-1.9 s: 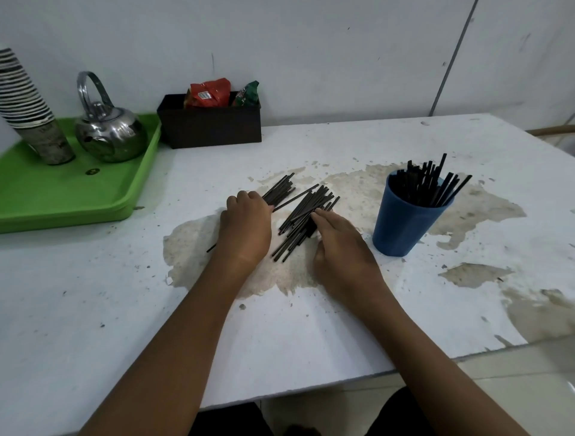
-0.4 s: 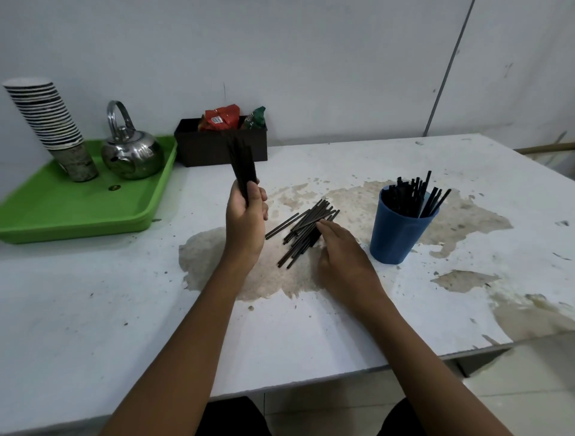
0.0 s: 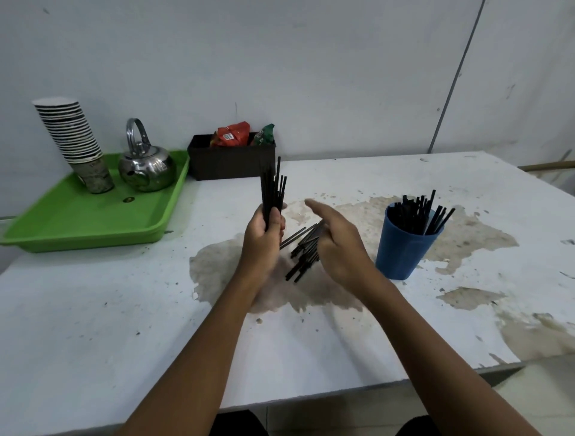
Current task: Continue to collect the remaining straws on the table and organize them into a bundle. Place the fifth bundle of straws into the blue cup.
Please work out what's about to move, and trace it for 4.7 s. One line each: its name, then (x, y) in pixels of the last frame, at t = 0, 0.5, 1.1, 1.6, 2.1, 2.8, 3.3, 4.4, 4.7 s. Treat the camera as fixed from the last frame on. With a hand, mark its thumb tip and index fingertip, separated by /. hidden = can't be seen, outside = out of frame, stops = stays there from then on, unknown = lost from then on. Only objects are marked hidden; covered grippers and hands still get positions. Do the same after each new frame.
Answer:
bundle of black straws: (272, 203) (274, 207) (277, 212) (278, 213) (279, 214) (282, 216) (309, 173) (410, 169) (415, 173)
left hand: (275, 207)/(287, 207) (282, 207)/(288, 217) (285, 211)/(289, 222) (286, 209)/(293, 206) (288, 210)/(294, 216) (291, 210)/(298, 203) (320, 157)/(325, 169) (411, 134)/(422, 138) (425, 135)/(437, 139)
right hand: (328, 233)/(308, 200) (308, 205)/(277, 171) (304, 203)/(270, 181) (302, 198)/(266, 170) (304, 199)/(266, 177) (300, 210)/(288, 179) (431, 201)/(454, 169) (415, 251)/(428, 220) (412, 251)/(426, 221)

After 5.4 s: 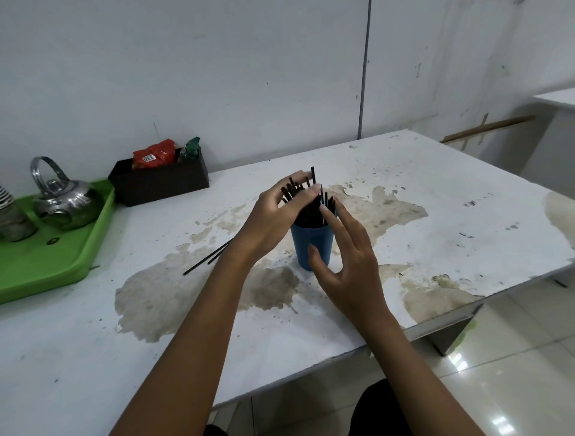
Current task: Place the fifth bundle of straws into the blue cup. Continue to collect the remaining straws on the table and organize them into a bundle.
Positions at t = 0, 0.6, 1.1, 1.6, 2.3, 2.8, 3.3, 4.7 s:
bundle of black straws: (239, 257) (239, 257) (239, 257) (247, 242) (245, 242) (243, 242) (219, 228) (196, 234)
left hand: (315, 184)/(316, 173) (281, 173)/(285, 153) (241, 246)/(223, 233) (259, 242)/(226, 235) (242, 246)/(229, 242) (231, 251)/(232, 247) (220, 229)/(216, 234) (196, 236)/(208, 246)
right hand: (316, 245)/(327, 203) (320, 245)/(330, 223) (268, 276)/(265, 273) (273, 277)/(269, 280) (275, 277)/(272, 284) (274, 276)/(273, 285) (275, 277)/(273, 284) (194, 216)/(174, 181)

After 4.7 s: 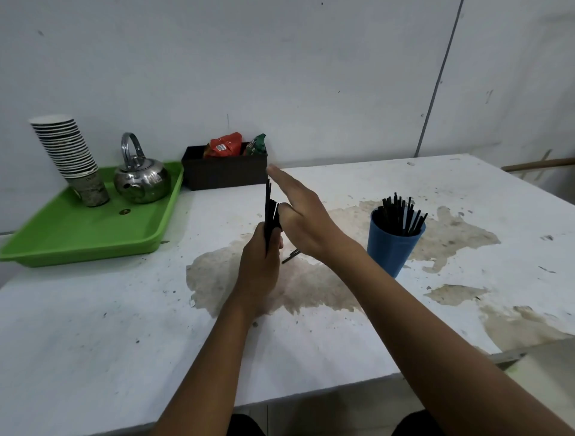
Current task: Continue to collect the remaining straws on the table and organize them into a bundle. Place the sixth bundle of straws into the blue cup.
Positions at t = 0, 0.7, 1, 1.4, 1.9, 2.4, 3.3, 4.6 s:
bundle of black straws: (270, 225) (275, 230) (267, 227) (281, 232) (293, 219) (390, 137) (413, 182) hidden
left hand: (273, 227)/(282, 238) (278, 228)/(286, 224) (268, 221)/(279, 226) (301, 220)/(292, 237) (295, 186)/(313, 197) (388, 96)/(411, 105) (439, 144)/(439, 175) (373, 156)/(381, 160)
right hand: (284, 206)/(268, 170) (290, 219)/(276, 190) (402, 219)/(414, 193) (411, 255)/(431, 229) (379, 264)/(403, 235) (377, 263)/(402, 237) (378, 261)/(404, 235) (377, 263)/(397, 239)

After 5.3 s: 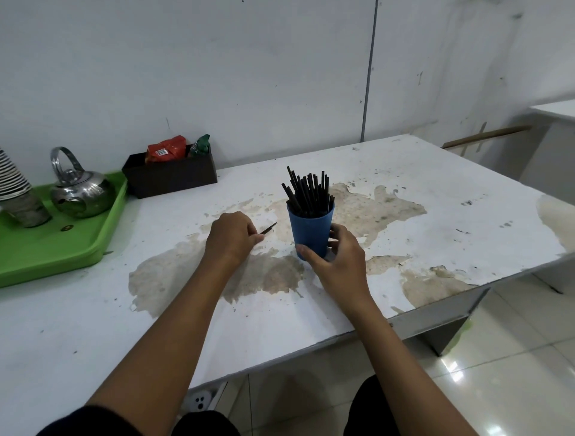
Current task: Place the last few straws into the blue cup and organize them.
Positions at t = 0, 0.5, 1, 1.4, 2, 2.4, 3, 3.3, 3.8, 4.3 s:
few loose black straws: (261, 233) (260, 224) (270, 126) (304, 163) hidden hidden hidden hidden hidden hidden
left hand: (262, 234)/(255, 237) (251, 227)/(249, 230) (267, 115)/(266, 113) (310, 164)/(306, 162) (287, 159)/(297, 144) (280, 172)/(289, 155) (314, 244)/(292, 208) (319, 245)/(296, 213) (312, 242)/(297, 219) (316, 255)/(304, 228)
right hand: (300, 245)/(322, 224) (300, 245)/(322, 224) (301, 245)/(321, 225) (300, 245)/(322, 224) (340, 196)/(341, 177) (325, 189)/(314, 180) (321, 189)/(306, 168) (294, 198)/(283, 184) (286, 208)/(274, 190) (298, 242)/(320, 202)

